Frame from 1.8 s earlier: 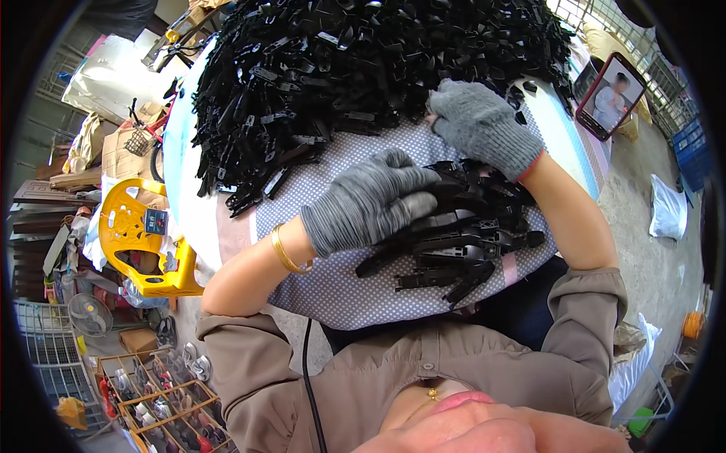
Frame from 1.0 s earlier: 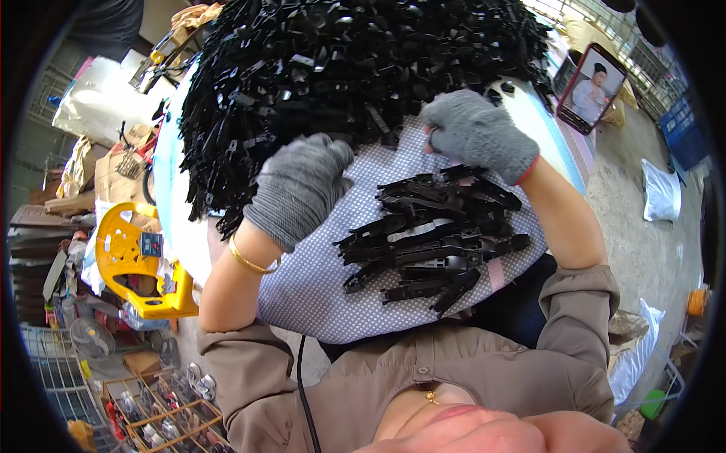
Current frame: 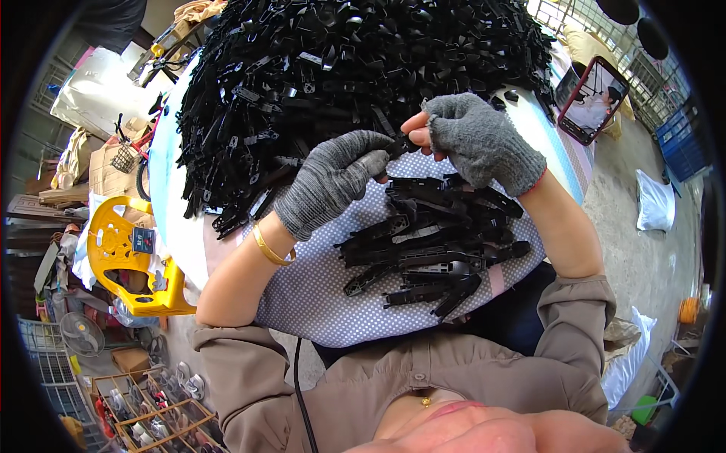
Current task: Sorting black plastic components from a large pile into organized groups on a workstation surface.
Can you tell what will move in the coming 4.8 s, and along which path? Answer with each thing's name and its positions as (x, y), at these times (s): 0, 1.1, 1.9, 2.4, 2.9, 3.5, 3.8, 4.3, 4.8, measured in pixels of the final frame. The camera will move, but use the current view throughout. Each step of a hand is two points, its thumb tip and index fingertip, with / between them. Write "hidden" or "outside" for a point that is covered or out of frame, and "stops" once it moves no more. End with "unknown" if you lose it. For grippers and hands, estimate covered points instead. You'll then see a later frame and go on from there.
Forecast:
black plastic component: hidden hidden hidden (350, 155) (379, 142) (398, 137) (399, 142) (403, 150) (453, 190)
left hand: (385, 159)/(394, 147) (386, 159)/(386, 162) (440, 243)/(449, 204) (328, 158)/(334, 137) (359, 155)/(365, 134) (382, 158)/(389, 133) (384, 152)/(391, 139) (383, 162)/(388, 158) (435, 204)/(435, 182)
right hand: (409, 131)/(406, 133) (412, 120)/(407, 134) (429, 80)/(412, 100) (387, 156)/(388, 134) (401, 144)/(401, 132) (407, 122)/(394, 117) (410, 121)/(402, 120) (408, 117)/(398, 134) (449, 69)/(393, 115)

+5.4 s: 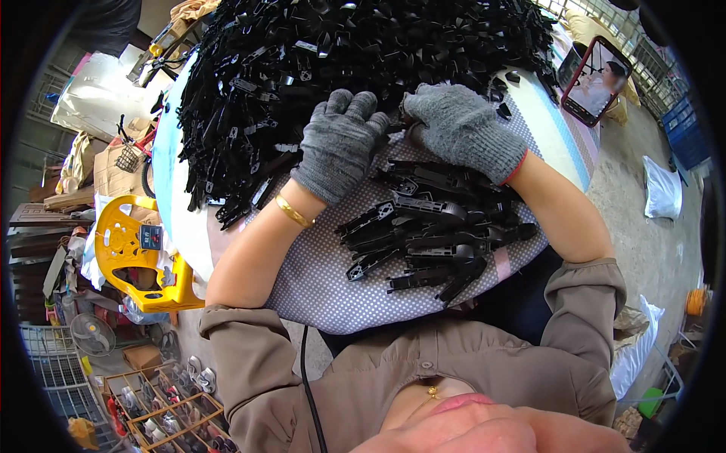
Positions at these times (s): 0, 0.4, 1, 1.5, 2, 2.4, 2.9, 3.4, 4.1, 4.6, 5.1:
black plastic component: hidden (397, 150) (396, 118) (395, 124) hidden hidden hidden hidden hidden hidden hidden
black plastic component: hidden hidden hidden hidden hidden hidden hidden hidden (393, 129) (423, 145) (467, 167)
left hand: (373, 135)/(380, 115) (378, 168)/(386, 135) (383, 129)/(387, 123) (384, 132)/(387, 129) (423, 172)/(424, 156) (430, 222)/(435, 173) (346, 143)/(346, 123) (351, 147)/(333, 138) (379, 141)/(387, 138) (408, 157)/(414, 148) (435, 202)/(436, 173)
right hand: (413, 129)/(411, 112) (414, 112)/(415, 110) (412, 106)/(410, 109) (409, 114)/(408, 119) (391, 98)/(367, 133) (414, 90)/(416, 88) (420, 124)/(424, 110) (421, 131)/(419, 117) (405, 112)/(400, 114) (402, 85)/(386, 123) (452, 44)/(402, 72)

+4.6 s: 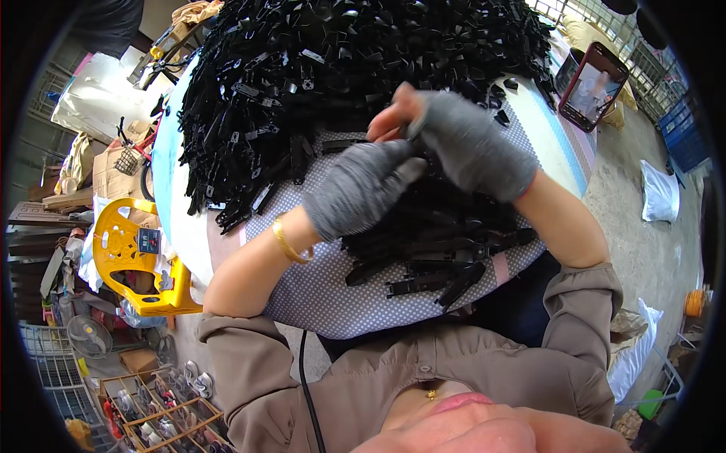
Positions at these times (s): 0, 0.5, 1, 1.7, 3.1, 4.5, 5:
black plastic component: (422, 152) (465, 173) hidden hidden hidden hidden hidden
black plastic component: (340, 145) (340, 145) (357, 142) (393, 126) hidden hidden hidden
left hand: (407, 164)/(413, 155) (434, 207)/(434, 179) (347, 154)/(343, 137) (379, 146)/(386, 131) (429, 173)/(431, 150) (362, 136)/(339, 118) (358, 142)/(340, 126)
right hand: (402, 93)/(385, 130) (450, 52)/(401, 80) (409, 133)/(406, 120) (404, 105)/(388, 94) (412, 84)/(377, 130) (428, 132)/(424, 121) (431, 143)/(424, 132)

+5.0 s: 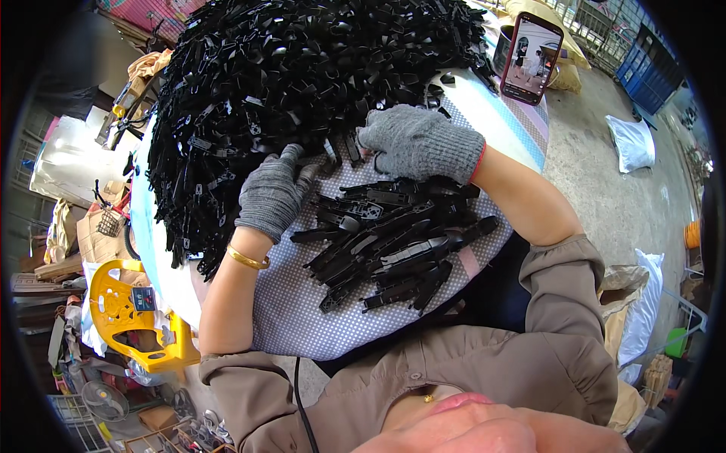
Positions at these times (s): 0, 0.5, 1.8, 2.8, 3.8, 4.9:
black plastic component: (312, 162) (290, 160) (344, 171) hidden hidden hidden
black plastic component: hidden hidden hidden hidden (338, 132) (369, 156)
left hand: (312, 169)/(293, 158) (286, 169)/(276, 152) (334, 181)/(339, 174) (335, 162)/(336, 149) (326, 147)/(339, 142) (363, 171)/(366, 168)
right hand: (379, 156)/(372, 146) (375, 148)/(368, 144) (325, 149)/(341, 165) (397, 110)/(402, 102) (358, 111)/(354, 114) (351, 86)/(329, 136)

